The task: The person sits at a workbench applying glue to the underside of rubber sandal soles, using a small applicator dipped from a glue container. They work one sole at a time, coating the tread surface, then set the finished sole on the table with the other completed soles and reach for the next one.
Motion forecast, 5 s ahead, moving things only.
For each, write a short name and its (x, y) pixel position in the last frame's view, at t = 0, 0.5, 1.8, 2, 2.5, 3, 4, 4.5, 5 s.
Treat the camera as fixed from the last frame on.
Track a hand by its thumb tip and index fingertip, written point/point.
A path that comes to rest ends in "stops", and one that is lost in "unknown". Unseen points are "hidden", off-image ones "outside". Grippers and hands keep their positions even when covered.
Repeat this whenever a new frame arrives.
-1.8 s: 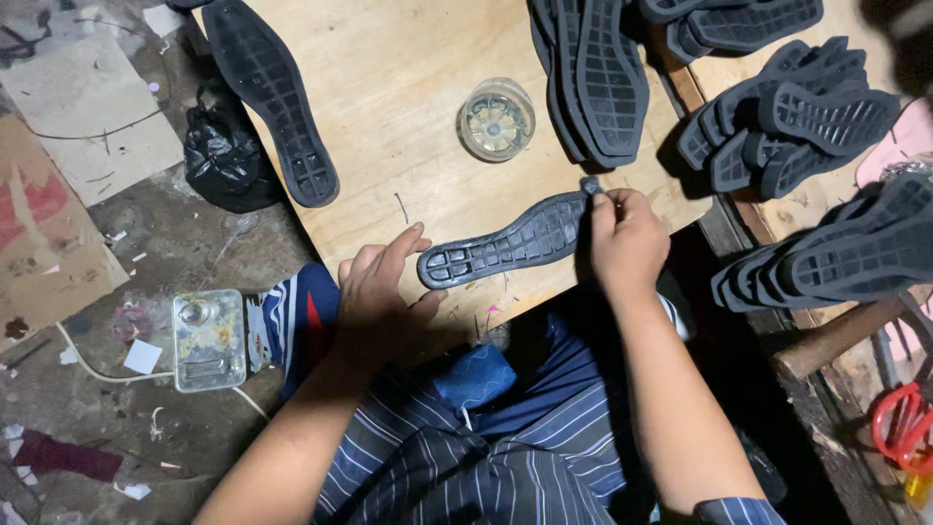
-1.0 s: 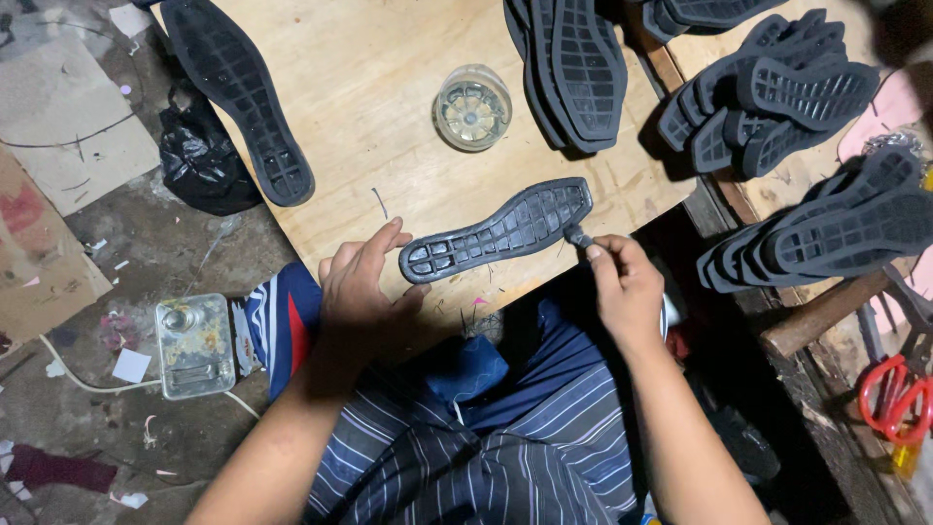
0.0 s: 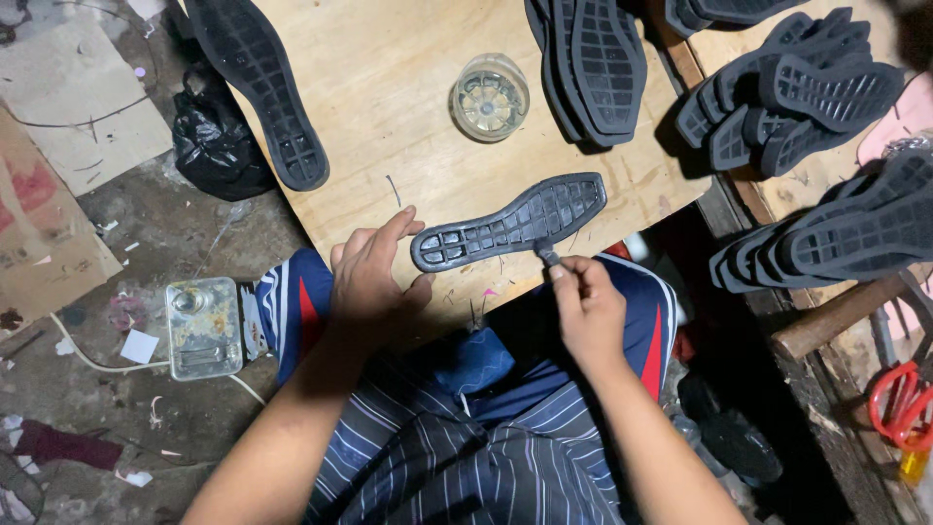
small dark glue applicator: (547, 252) (543, 243) (565, 220) (605, 234) (601, 230) (598, 232) (606, 239) (622, 242) (627, 244)
black rubber sole: (509, 227) (509, 227) (509, 227) (514, 230) (424, 199) (344, 70) (328, 60) stops
black rubber sole: (605, 51) (605, 51) (605, 51) (605, 51) (605, 51) (605, 51) (605, 51) (605, 51) (604, 27)
left hand: (425, 284)/(412, 209) (413, 289)/(407, 209) (444, 288)/(419, 209) (448, 292)/(432, 223) (353, 163)/(306, 96) outside (394, 5)/outside (601, 137)/(585, 147) (624, 133)/(591, 46)
right hand: (562, 270)/(567, 264) (551, 262)/(555, 263) (584, 232)/(588, 229) (615, 250)/(614, 248) (609, 249)/(612, 244) (608, 250)/(614, 244) (617, 260)/(621, 254) (628, 264)/(633, 259) (630, 266)/(634, 259)

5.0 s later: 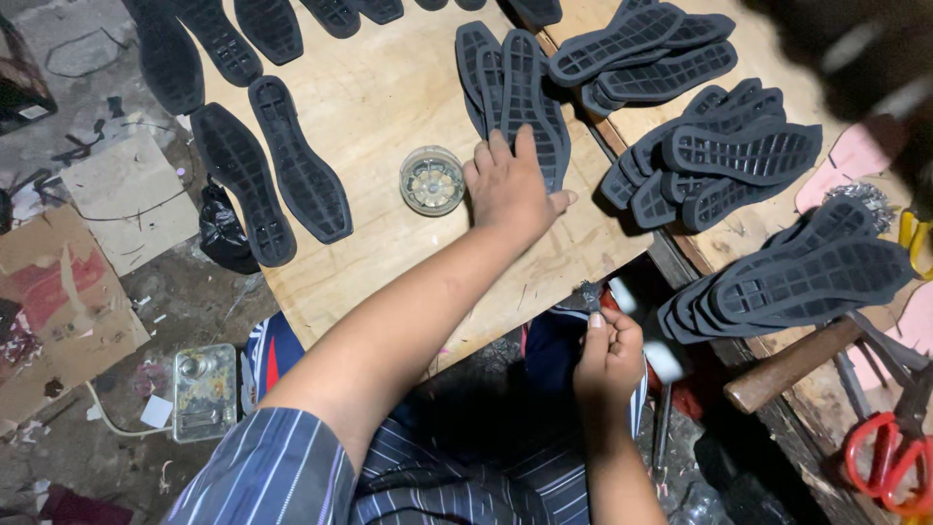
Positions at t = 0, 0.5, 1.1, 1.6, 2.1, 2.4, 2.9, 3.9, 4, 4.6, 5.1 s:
small dark glue applicator: (592, 298) (606, 299) (574, 297) (463, 180) (458, 172) (520, 265) (506, 284) (456, 278) (479, 260) (471, 289) (493, 289)
black rubber sole: (531, 111) (529, 147) (443, 317) (436, 309) (428, 303) (435, 299) (436, 297) (427, 296) (429, 295) stops
left hand: (566, 197)/(525, 127) (536, 182)/(502, 139) (395, 386)/(398, 340) (381, 374)/(375, 324) (386, 370)/(372, 325) (383, 373)/(372, 321) (379, 368)/(371, 322) stops
right hand: (595, 319)/(601, 312) (610, 320)/(618, 313) (581, 314)/(587, 297) (470, 187)/(473, 173) (473, 177)/(482, 172) (538, 270)/(539, 272) (516, 293)/(528, 290) (464, 288)/(474, 281) (484, 276)/(496, 274) (481, 301)/(494, 296) (491, 307)/(503, 306)

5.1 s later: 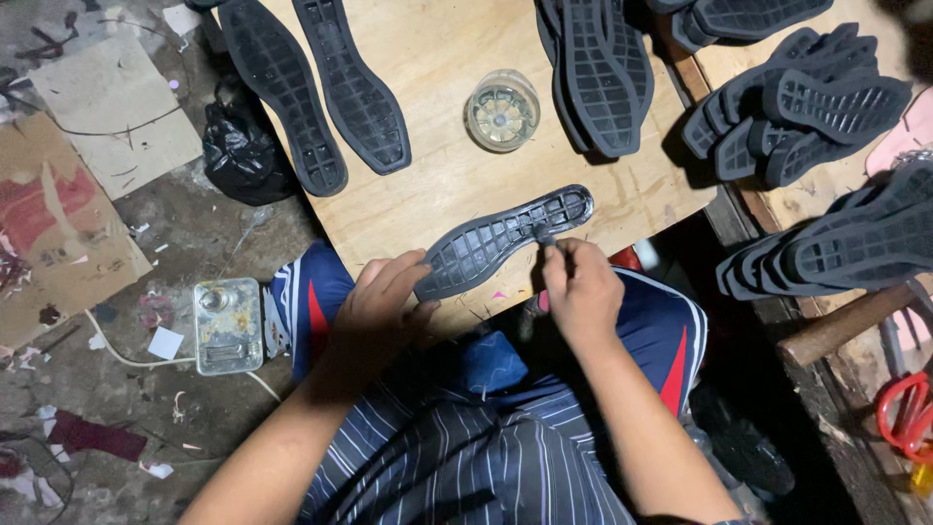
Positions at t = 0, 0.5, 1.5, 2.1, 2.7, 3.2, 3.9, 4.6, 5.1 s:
small dark glue applicator: (545, 236) (576, 189) (547, 238) (540, 242) (476, 286) (448, 287) (439, 269) (441, 254) (501, 215)
left hand: (430, 308)/(424, 269) (434, 309)/(430, 267) (434, 301)/(429, 263) (433, 300)/(429, 262) (434, 299)/(427, 261) (404, 282)/(416, 247) (401, 280)/(408, 241) (423, 291)/(425, 266) (426, 293)/(428, 278)
right hand: (543, 255)/(554, 254) (590, 202)/(600, 198) (566, 244)/(571, 241) (553, 254)/(562, 249) (496, 289)/(504, 284) (465, 299)/(471, 288) (453, 277)/(457, 263) (462, 259)/(471, 250) (507, 223)/(519, 225)

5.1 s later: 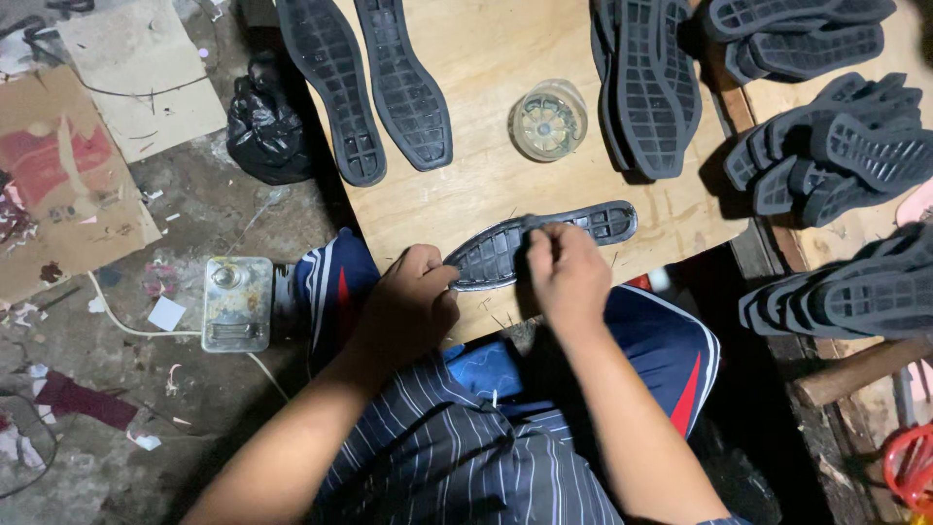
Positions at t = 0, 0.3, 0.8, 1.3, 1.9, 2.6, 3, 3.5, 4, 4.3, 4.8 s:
small dark glue applicator: (529, 225) (522, 230) (561, 221) (639, 212) (637, 230) (635, 225) (549, 234) (464, 279) (545, 213) (474, 244) (448, 268)
left hand: (449, 295)/(452, 280) (449, 293)/(450, 280) (445, 293)/(447, 278) (449, 294)/(448, 275) (443, 291)/(448, 275) (448, 292)/(448, 275) (440, 288)/(443, 269) (423, 278)/(435, 251) stops
right hand: (535, 234)/(546, 236) (533, 243)/(544, 240) (572, 235)/(584, 231) (650, 220)/(657, 226) (651, 245)/(653, 246) (635, 234)/(638, 239) (549, 258)/(551, 260) (480, 288)/(486, 275) (548, 225)/(556, 223) (489, 264)/(496, 254) (464, 283)/(467, 269)

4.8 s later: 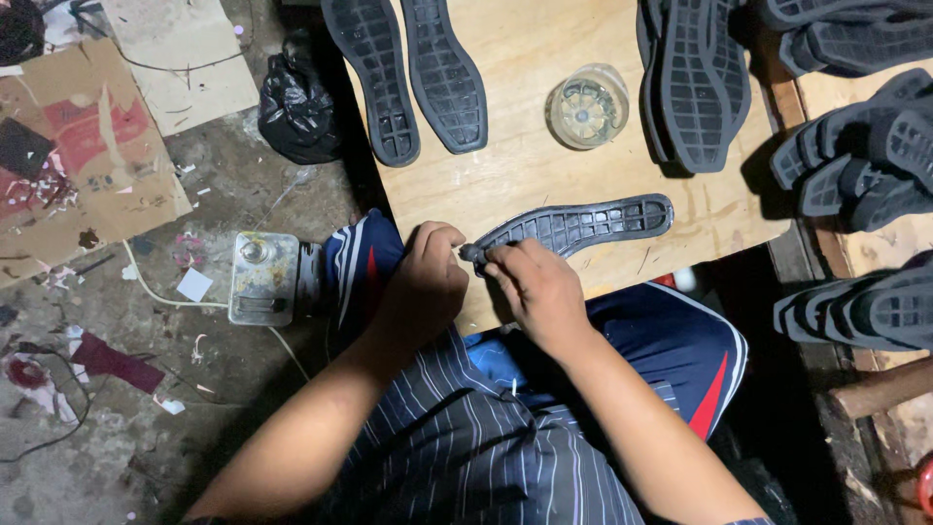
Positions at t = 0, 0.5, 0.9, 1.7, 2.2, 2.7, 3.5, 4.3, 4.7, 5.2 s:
small dark glue applicator: (474, 255) (484, 278) (533, 278) (639, 241) (551, 274) (680, 276) (665, 275) (679, 274) (683, 271) (700, 265)
black rubber sole: (573, 227) (573, 227) (573, 227) (573, 227) (570, 233) (540, 213) (498, 31) stops
black rubber sole: (692, 80) (692, 80) (692, 80) (692, 80) (692, 80) (692, 80) (692, 80) (677, 76) (662, 92) (579, 231)
left hand: (445, 259)/(457, 238) (444, 257)/(456, 236) (453, 261)/(462, 237) (480, 275)/(475, 228) (486, 270)/(481, 236) (462, 201)/(465, 171) outside (673, 179)/(662, 195) (645, 180)/(632, 181) (526, 300)/(535, 285)
right hand: (489, 271)/(493, 257) (498, 297)/(505, 282) (544, 295)/(552, 288) (650, 255)/(656, 257) (569, 292)/(574, 281) (692, 298)/(697, 294) (672, 294)/(684, 289) (688, 297)/(695, 293) (699, 292)/(701, 287) (712, 283)/(703, 274)

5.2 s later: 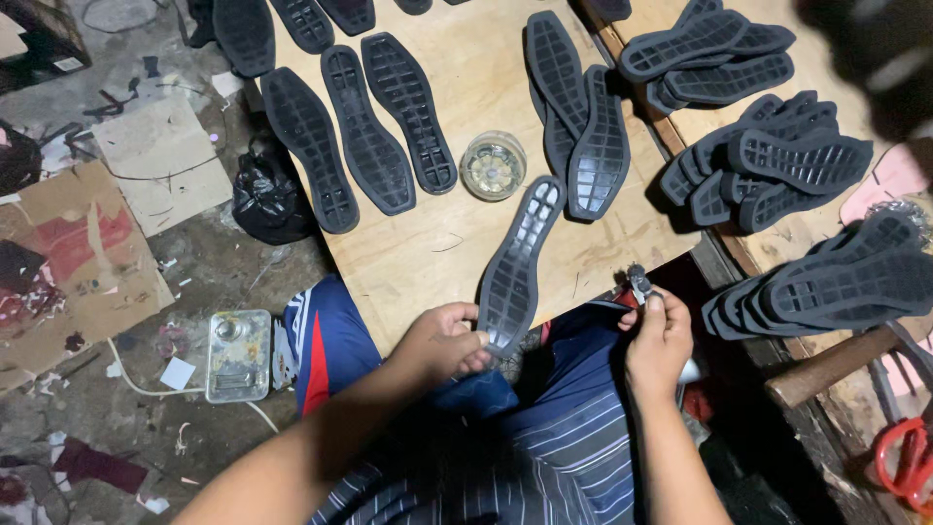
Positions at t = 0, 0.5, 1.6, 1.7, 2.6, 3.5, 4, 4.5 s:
small dark glue applicator: (639, 281) (520, 175) (534, 286) (552, 280) (519, 252) (530, 280) (505, 262) (488, 267)
black rubber sole: (519, 265) (474, 289) (484, 282) (484, 282) (485, 280) (492, 280) stops
left hand: (483, 337)/(492, 322) (417, 335)/(412, 295) (427, 343)/(416, 298) (426, 341)/(415, 299) (426, 338)/(416, 303) (434, 342)/(422, 306) stops
right hand: (652, 296)/(645, 289) (543, 193)/(539, 172) (551, 299)/(554, 284) (562, 293)/(567, 279) (530, 270)/(534, 256) (530, 299)/(534, 287) (512, 279)/(516, 265) (503, 280)/(506, 268)

